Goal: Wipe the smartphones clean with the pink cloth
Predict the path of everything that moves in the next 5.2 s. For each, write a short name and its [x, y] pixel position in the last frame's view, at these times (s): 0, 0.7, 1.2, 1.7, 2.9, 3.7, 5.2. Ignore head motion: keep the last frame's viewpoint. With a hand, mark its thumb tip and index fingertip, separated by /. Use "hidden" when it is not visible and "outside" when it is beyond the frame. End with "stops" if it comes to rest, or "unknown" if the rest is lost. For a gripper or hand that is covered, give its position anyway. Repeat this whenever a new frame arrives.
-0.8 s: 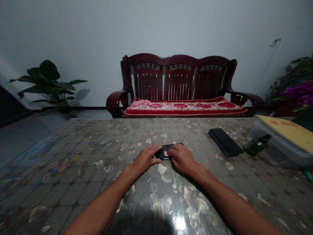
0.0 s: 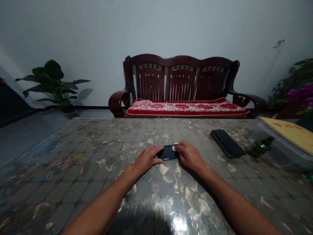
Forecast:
purple smartphone: [169, 152] [169, 152] [172, 152] [173, 151] [173, 142] [171, 141] [171, 140]
pink cloth: [175, 148] [170, 155] [182, 144] [183, 142] [188, 142] [188, 143] [192, 129]
left hand: [162, 162]/[165, 149] [162, 164]/[166, 150] [161, 161]/[165, 152] [160, 157]/[169, 151] [164, 147]/[163, 147] [165, 147]/[164, 147] [165, 143]/[169, 145]
right hand: [181, 152]/[174, 150] [177, 157]/[169, 157] [187, 147]/[180, 143] [187, 145]/[180, 142] [187, 139]/[183, 136] [187, 140]/[182, 137] [194, 132]/[187, 127]

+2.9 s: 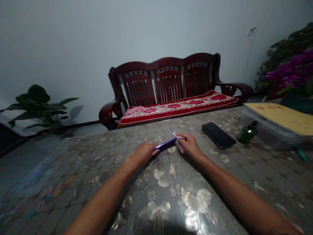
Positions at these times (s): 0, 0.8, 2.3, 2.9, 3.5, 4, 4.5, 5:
purple smartphone: [165, 144] [163, 144] [160, 144] [160, 146] [157, 145] [156, 145] [162, 152] [162, 153]
pink cloth: [179, 142] [180, 143] [177, 129] [167, 137] [160, 145] [158, 150] [165, 146] [162, 154]
left hand: [157, 151]/[157, 151] [157, 151]/[158, 152] [155, 148]/[159, 149] [155, 151]/[163, 149] [154, 148]/[158, 149] [155, 147]/[159, 147] [159, 154]/[163, 156] [161, 156]/[163, 158]
right hand: [178, 139]/[174, 136] [177, 140]/[173, 138] [179, 131]/[172, 128] [174, 141]/[164, 138] [170, 150]/[159, 145] [163, 157]/[156, 154] [172, 149]/[164, 148] [170, 156]/[163, 157]

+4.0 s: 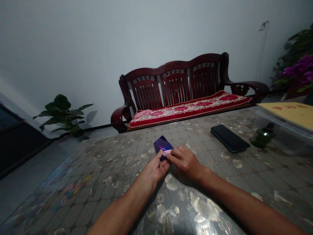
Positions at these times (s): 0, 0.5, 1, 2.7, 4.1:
purple smartphone: [164, 148] [170, 155] stops
pink cloth: [166, 153] [172, 149] [170, 157] [171, 159] [168, 144]
left hand: [163, 150]/[166, 150] [167, 157]/[171, 159] [169, 159]/[171, 161] [167, 173]/[168, 163] [168, 174]/[175, 170]
right hand: [171, 160]/[164, 157] [180, 152]/[172, 151] [178, 159]/[171, 160] [179, 162]/[171, 162] [174, 144]/[168, 145]

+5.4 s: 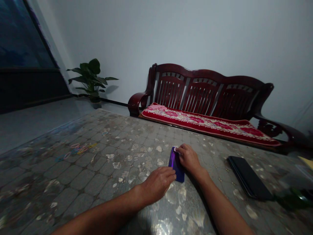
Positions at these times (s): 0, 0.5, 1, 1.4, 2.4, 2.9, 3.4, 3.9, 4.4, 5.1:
pink cloth: [176, 149] [176, 151] [175, 153] [175, 152] [175, 155] [173, 157] [170, 162] [171, 161] [174, 158] [174, 156]
right hand: [180, 154]/[175, 152] [180, 154]/[175, 153] [179, 157]/[175, 156] [180, 156]/[175, 155] [180, 160]/[174, 157] [180, 162]/[173, 159] [177, 165]/[170, 164] [179, 165]/[172, 164] [180, 162]/[174, 161] [179, 160]/[173, 159]

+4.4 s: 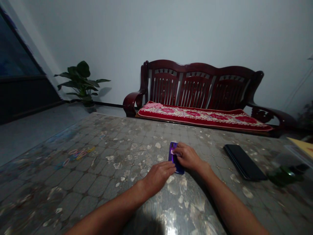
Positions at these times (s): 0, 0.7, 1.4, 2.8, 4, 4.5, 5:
pink cloth: [173, 152] [173, 150] [170, 156] [169, 160] [189, 151] [198, 153] [197, 149]
left hand: [173, 173]/[179, 171] [172, 172]/[178, 171] [171, 170]/[174, 171] [170, 169]/[172, 172] [162, 148]/[178, 145] [167, 154]/[182, 149] [167, 157]/[171, 146]
right hand: [179, 155]/[173, 155] [178, 154]/[172, 153] [177, 158]/[170, 158] [176, 163]/[169, 162] [190, 153]/[187, 152] [196, 147]/[193, 145] [196, 143]/[195, 139]

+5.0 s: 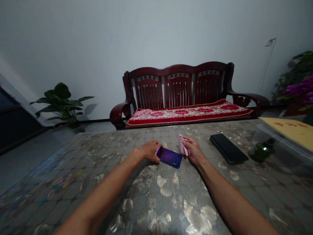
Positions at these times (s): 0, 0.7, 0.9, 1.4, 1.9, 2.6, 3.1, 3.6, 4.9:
pink cloth: [184, 146] [175, 150] [174, 151] [171, 153] [165, 157] [169, 155] [168, 156] [166, 160] [174, 157]
left hand: [158, 162]/[161, 150] [160, 174]/[161, 157] [159, 173]/[162, 159] [159, 171]/[162, 159] stops
right hand: [181, 142]/[181, 138] [178, 152]/[174, 151] [179, 153]/[173, 153] [174, 155]/[170, 155] [170, 157]/[166, 159] [176, 156]/[170, 157] [176, 158]/[169, 158] [167, 159]/[168, 162] [174, 152]/[177, 150]

